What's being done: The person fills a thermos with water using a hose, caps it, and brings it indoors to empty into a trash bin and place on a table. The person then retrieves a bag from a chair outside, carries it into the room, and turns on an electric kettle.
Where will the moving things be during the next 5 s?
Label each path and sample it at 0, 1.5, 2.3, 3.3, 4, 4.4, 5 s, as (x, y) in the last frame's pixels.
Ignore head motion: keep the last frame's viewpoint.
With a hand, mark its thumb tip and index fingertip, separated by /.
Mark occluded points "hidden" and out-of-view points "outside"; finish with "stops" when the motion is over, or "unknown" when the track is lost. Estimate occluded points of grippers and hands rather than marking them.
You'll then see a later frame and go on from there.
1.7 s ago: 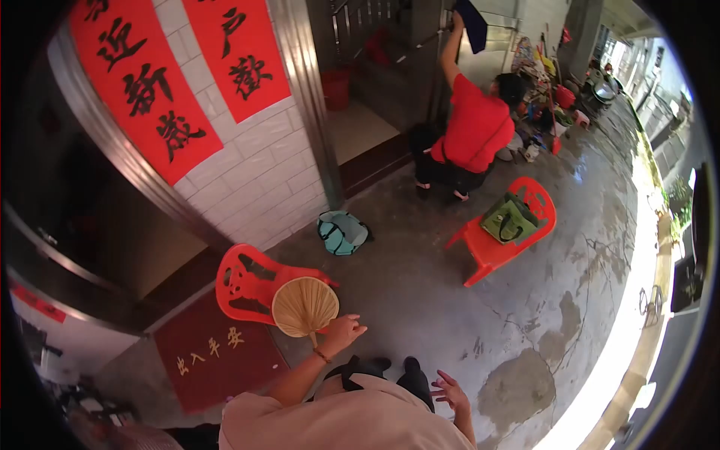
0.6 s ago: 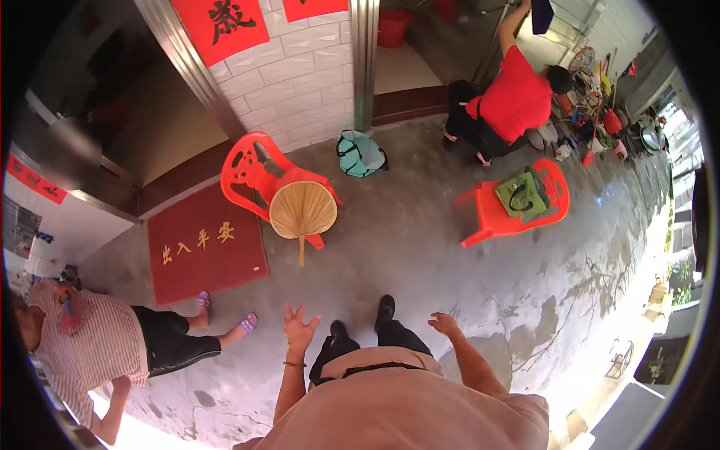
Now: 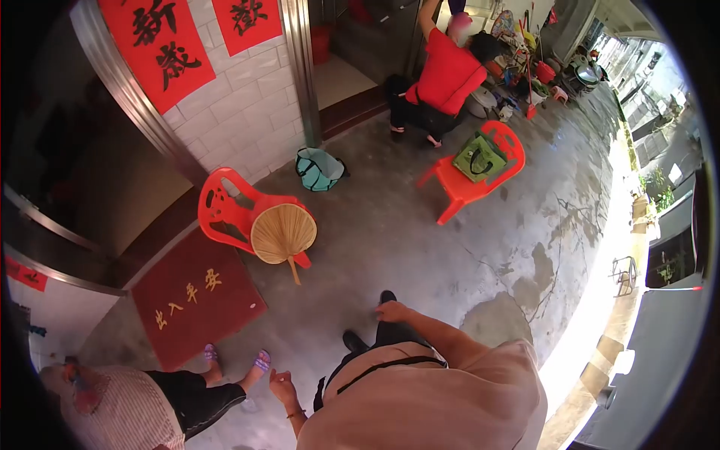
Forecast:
green tote bag with black handles: (479, 159) (479, 159) (478, 162) (485, 157) (487, 159) (467, 213) (456, 309)
left hand: (288, 372)/(288, 373) (472, 181)/(467, 177) (492, 144)/(476, 133) (490, 147)/(490, 150) (504, 146)/(506, 146) (503, 204)/(503, 204) (484, 299)/(483, 300)
right hand: (379, 320)/(377, 312) (513, 232)/(511, 236) (505, 145)/(504, 149) (508, 130)/(504, 125) (523, 150)/(513, 138) (509, 177)/(500, 173) (495, 212)/(491, 215)

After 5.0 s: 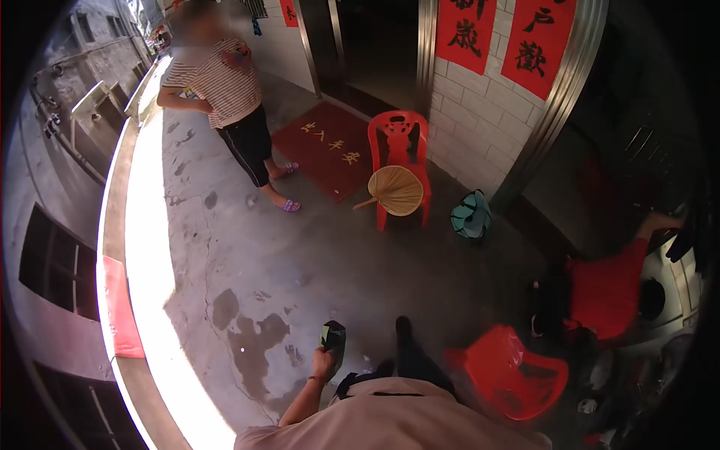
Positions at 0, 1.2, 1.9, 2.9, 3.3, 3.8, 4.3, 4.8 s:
green tote bag with black handles: (333, 340) (288, 233) (293, 141) (333, 64) (358, 46) (375, 41) (382, 32) (399, 28)
left hand: (333, 351)/(333, 353) (275, 246)/(276, 250) (285, 150)/(284, 153) (329, 70)/(328, 73) (351, 51)/(351, 54) (371, 46)/(371, 49) (382, 38)/(383, 40) (396, 33)/(397, 36)
right hand: (442, 372)/(441, 373) (374, 153)/(377, 154) (325, 8)/(324, 18) outside outside outside (422, 17)/(421, 17) (381, 10)/(376, 7)

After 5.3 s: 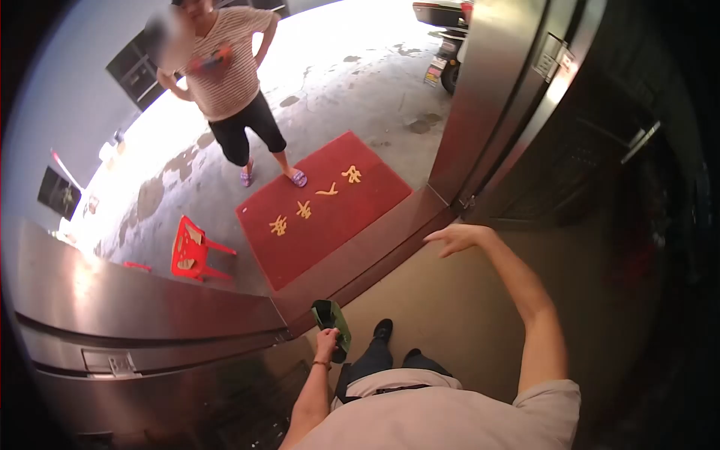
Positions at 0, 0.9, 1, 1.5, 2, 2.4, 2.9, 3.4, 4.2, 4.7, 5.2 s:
green tote bag with black handles: (332, 325) (367, 309) (358, 302) (352, 303) (332, 335) (322, 333) (344, 312) (370, 323) (423, 352) (502, 343) hidden
left hand: (337, 329)/(340, 332) (347, 306)/(346, 311) (344, 317)/(342, 316) (344, 304)/(345, 308) (330, 328)/(330, 333) (320, 334)/(322, 337) (340, 316)/(338, 317) (364, 326)/(360, 330) (419, 354)/(416, 351) (492, 349)/(492, 345) unknown
right hand: (447, 248)/(434, 232) (592, 448)/outside (505, 435)/(501, 433) (401, 192)/(403, 164) (345, 107)/(300, 73) (584, 290)/(588, 281) (467, 374)/(469, 368) (466, 373)/(469, 366) (478, 439)/(478, 432) (514, 445)/(514, 442) unknown

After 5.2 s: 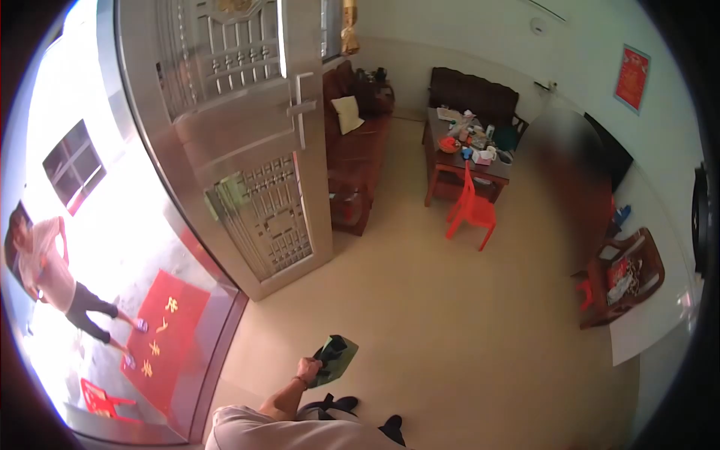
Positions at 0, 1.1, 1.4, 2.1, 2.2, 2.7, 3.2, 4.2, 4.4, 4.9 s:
green tote bag with black handles: hidden (403, 389) (453, 352) (514, 283) (521, 275) (531, 252) (548, 204) (546, 160) (543, 156) (538, 139)

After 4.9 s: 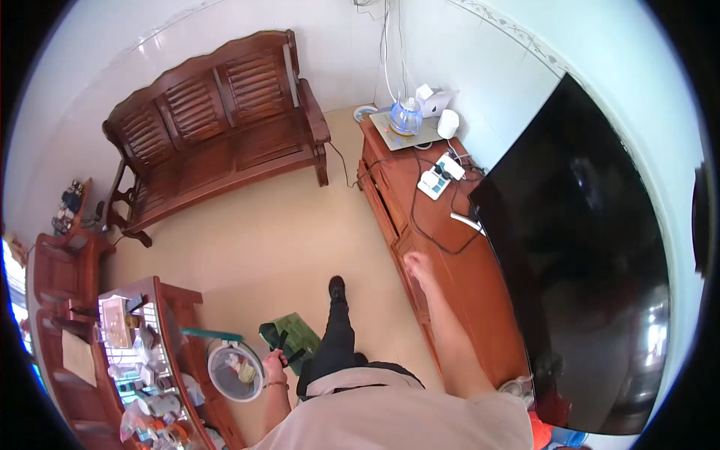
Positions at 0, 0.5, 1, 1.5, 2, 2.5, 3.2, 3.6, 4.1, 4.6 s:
green tote bag with black handles: (292, 342) (286, 258) (294, 220) (306, 212) (302, 215) (293, 217) (309, 319) (334, 385) (343, 424) (344, 432)
left hand: (277, 349)/(281, 351) (269, 263)/(271, 264) (280, 231)/(282, 232) (288, 222)/(292, 225) (290, 227)/(292, 228) (289, 228)/(294, 230) (313, 325)/(321, 323) (337, 389)/(340, 389) (348, 431)/(351, 432) (349, 446)/(356, 447)
right hand: (406, 259)/(404, 260) (386, 151)/(384, 151) (390, 122)/(391, 123) (396, 126)/(398, 125) (415, 126)/(418, 128) (413, 128)/(413, 130) (332, 159)/(335, 162) (324, 150)/(326, 141) (352, 177)/(360, 160) (386, 179)/(386, 175)

